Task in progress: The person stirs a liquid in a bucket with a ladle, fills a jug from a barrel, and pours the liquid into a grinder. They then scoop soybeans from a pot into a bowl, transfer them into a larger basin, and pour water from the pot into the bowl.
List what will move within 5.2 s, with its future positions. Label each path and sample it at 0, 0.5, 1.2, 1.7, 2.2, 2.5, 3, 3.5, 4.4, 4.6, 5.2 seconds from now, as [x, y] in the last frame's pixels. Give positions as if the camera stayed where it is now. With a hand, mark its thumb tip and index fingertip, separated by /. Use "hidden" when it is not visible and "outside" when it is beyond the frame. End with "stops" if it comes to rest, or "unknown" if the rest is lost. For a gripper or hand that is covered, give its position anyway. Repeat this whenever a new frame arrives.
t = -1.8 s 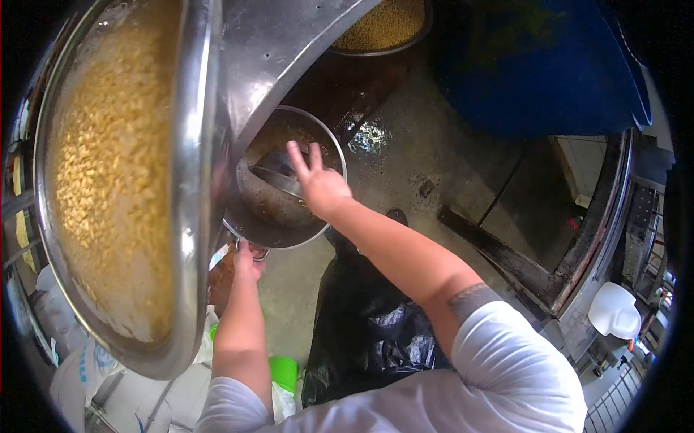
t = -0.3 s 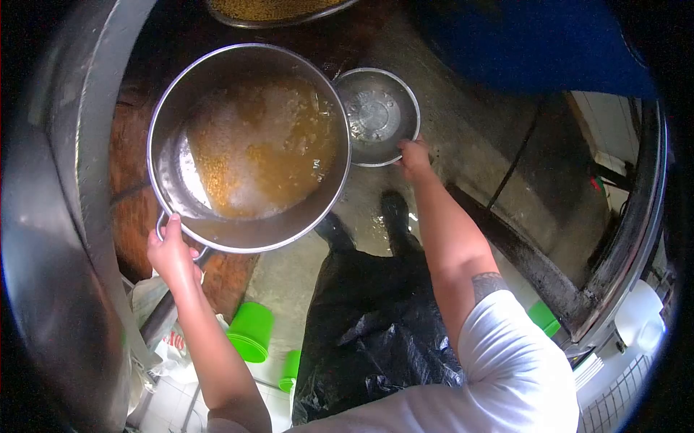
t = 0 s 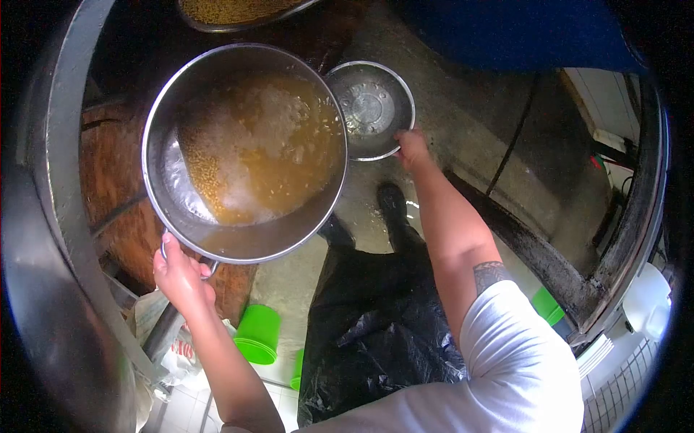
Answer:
steel pot with handles: [245, 154] [251, 147] [265, 142] [269, 140] [273, 138] [276, 139] [289, 137] [303, 137] [306, 133] [309, 135] [292, 140]
small steel strainer bowl: [369, 110] [371, 112] [381, 115] [382, 118] [384, 117] [385, 117] [386, 122] [389, 134] [391, 137] [391, 137] [379, 144]
left hand: [166, 231]/[178, 240] [168, 229]/[184, 248] [184, 219]/[200, 222] [190, 215]/[207, 217] [195, 212]/[212, 216] [197, 211]/[215, 217] [213, 208]/[226, 211] [237, 206]/[249, 214] [250, 202]/[258, 210] [262, 205]/[269, 215] [249, 214]/[252, 219]
right hand: [395, 132]/[398, 117] [394, 134]/[397, 124] [404, 135]/[406, 122] [405, 140]/[407, 125] [409, 136]/[411, 126] [409, 137]/[410, 126] [409, 139]/[411, 126] [409, 150]/[410, 140] [413, 153]/[413, 141] [410, 153]/[411, 144] [393, 159]/[391, 152]

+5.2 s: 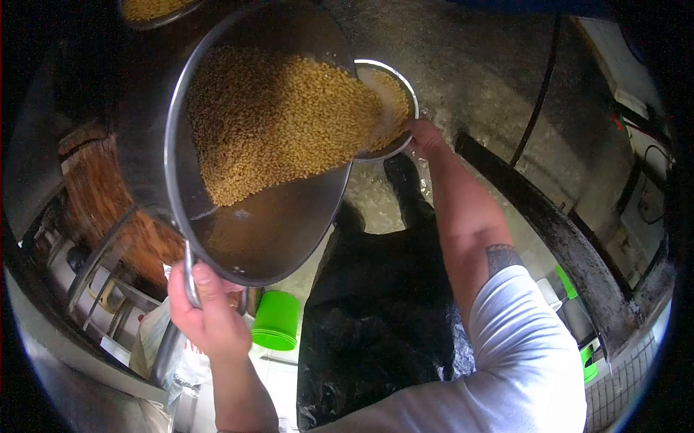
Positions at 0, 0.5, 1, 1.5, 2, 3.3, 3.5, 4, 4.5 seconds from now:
steel pot with handles: [244, 141] [198, 160] [168, 184] [223, 230] [232, 232] [117, 204] [106, 190] [125, 169] [132, 159]
small steel strainer bowl: [382, 109] [376, 118] [341, 115] hidden hidden [227, 85] [267, 114] [298, 114] [295, 101]
left hand: [200, 262]/[212, 258] [123, 259]/[137, 252] [150, 258]/[162, 261] [185, 284]/[193, 279] [198, 275]/[207, 271] [100, 274]/[108, 277] [84, 264]/[91, 265] [94, 236]/[111, 248] [129, 236]/[140, 240]
right hand: [401, 126]/[398, 117] [415, 138]/[410, 128] [410, 189]/[413, 139] unknown

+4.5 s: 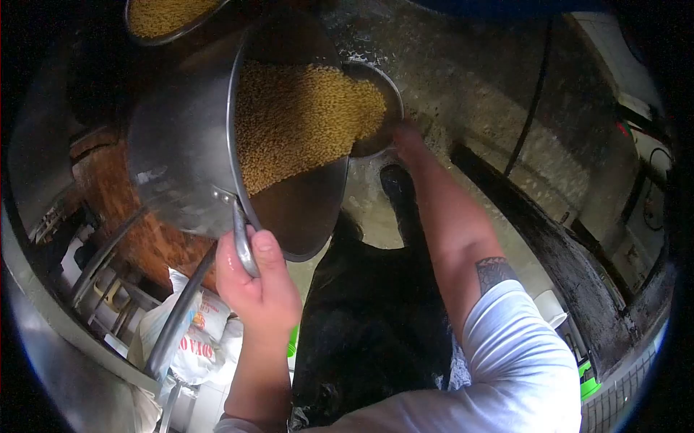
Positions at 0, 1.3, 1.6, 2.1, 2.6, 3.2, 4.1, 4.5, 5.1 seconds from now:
steel pot with handles: [249, 139] [243, 140] [229, 150] [215, 165] [232, 186] [256, 164] stops
small steel strainer bowl: [371, 108] [371, 112] [369, 110] [354, 112] [357, 113] [299, 139] hidden hidden hidden
left hand: [259, 232]/[262, 236] [294, 231]/[277, 225] [160, 266]/[169, 253] [147, 273]/[152, 261] [206, 285]/[213, 279] [222, 272]/[233, 274] [269, 379]/[281, 377] [278, 386]/[293, 389] [278, 375]/[289, 378]
right hand: [387, 121]/[386, 108] [395, 126]/[395, 116] [396, 126]/[392, 119] [393, 132]/[391, 120] [395, 139]/[391, 120] [357, 186]/[350, 152] unknown

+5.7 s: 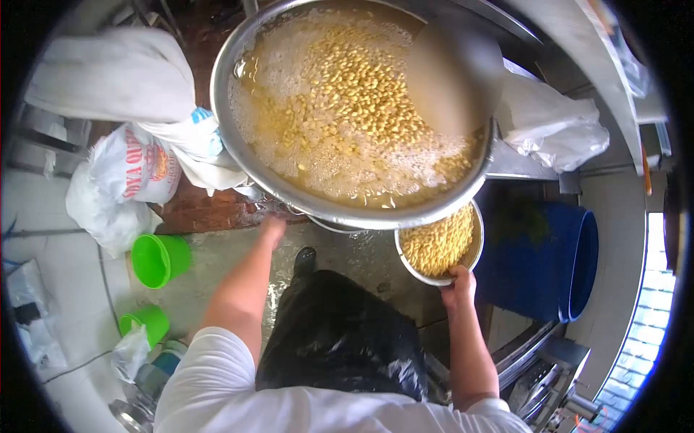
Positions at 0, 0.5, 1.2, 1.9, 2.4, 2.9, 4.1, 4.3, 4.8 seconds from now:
steel pot with handles: [336, 226] [334, 233] [324, 224] [321, 220] [346, 229] stops
small steel strainer bowl: [439, 240] [407, 249] [373, 236] [426, 249] [467, 260] [553, 194] [430, 110] [409, 106] [387, 87]
left hand: [285, 211]/[280, 210] [304, 231]/[308, 232] [299, 227]/[300, 230] [301, 226]/[303, 231] [273, 290]/[273, 295] [261, 260]/[267, 260] [261, 191]/[266, 191] [258, 192]/[263, 191] [254, 195]/[261, 198]
right hand: [452, 268]/[455, 252] [415, 254]/[418, 242] [390, 213]/[398, 205] [382, 190]/[387, 181] [473, 299]/[468, 285] [567, 260]/[574, 224] [441, 112]/[441, 108] [430, 103]/[422, 102] [430, 106]/[415, 99]

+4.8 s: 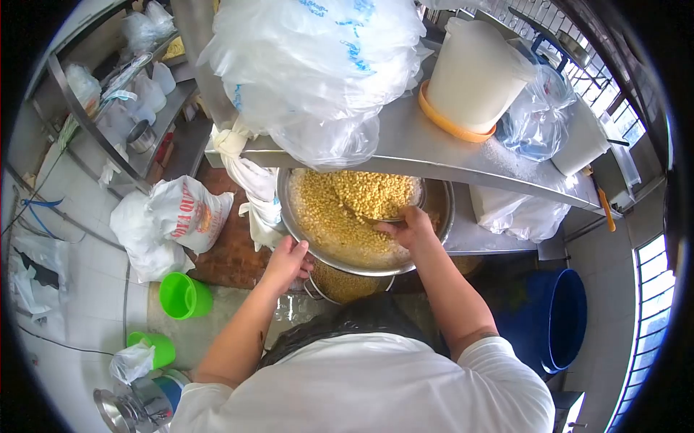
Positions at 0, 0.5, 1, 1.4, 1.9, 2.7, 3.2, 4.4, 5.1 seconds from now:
small steel strainer bowl: [377, 195] [372, 198] [422, 218] [497, 298] [493, 343] [378, 290] hidden [441, 184] [425, 209]
left hand: [305, 240]/[306, 244] [305, 239]/[304, 243] [305, 238]/[304, 239] [308, 239]/[309, 240] [310, 239]/[311, 244] [305, 239]/[307, 240] [304, 240]/[306, 239] [304, 238]/[300, 232] [307, 239]/[300, 228]
right hand: [399, 205]/[392, 201] [397, 216]/[392, 208] [440, 256]/[436, 240] [499, 343]/[500, 325] [488, 379]/[489, 365] [395, 288]/[405, 279] [372, 261]/[385, 249] [457, 187]/[468, 166] [429, 203]/[429, 199]

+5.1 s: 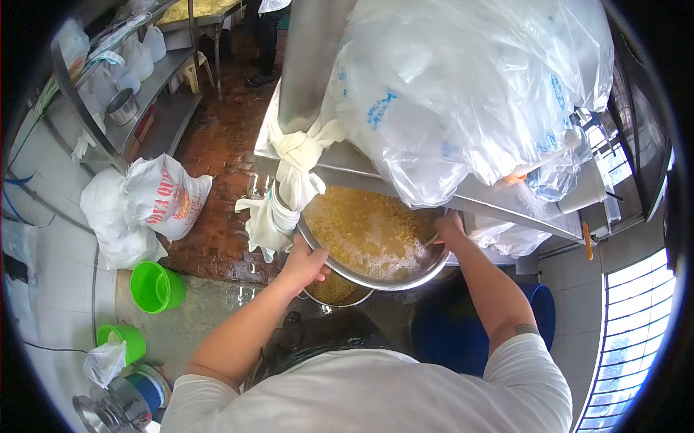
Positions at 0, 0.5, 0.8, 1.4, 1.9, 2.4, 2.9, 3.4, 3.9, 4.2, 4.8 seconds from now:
small steel strainer bowl: [429, 224] [388, 221] [367, 213] [373, 201] [382, 206] [481, 253] [473, 330] [364, 296] [379, 295] [388, 294] [473, 255]
left hand: [326, 248]/[314, 234] [325, 248]/[314, 234] [324, 249]/[316, 233] [326, 250]/[318, 236] [325, 248]/[319, 237] [326, 248]/[321, 236] stops
right hand: [435, 220]/[434, 215] [397, 226]/[395, 223] [383, 218]/[377, 214] [387, 212]/[380, 205] [405, 225]/[397, 215] [485, 293]/[480, 276] [473, 360]/[471, 350] [387, 290]/[397, 279] [371, 271]/[382, 261] [393, 312]/[392, 307] [490, 282]/[484, 276]

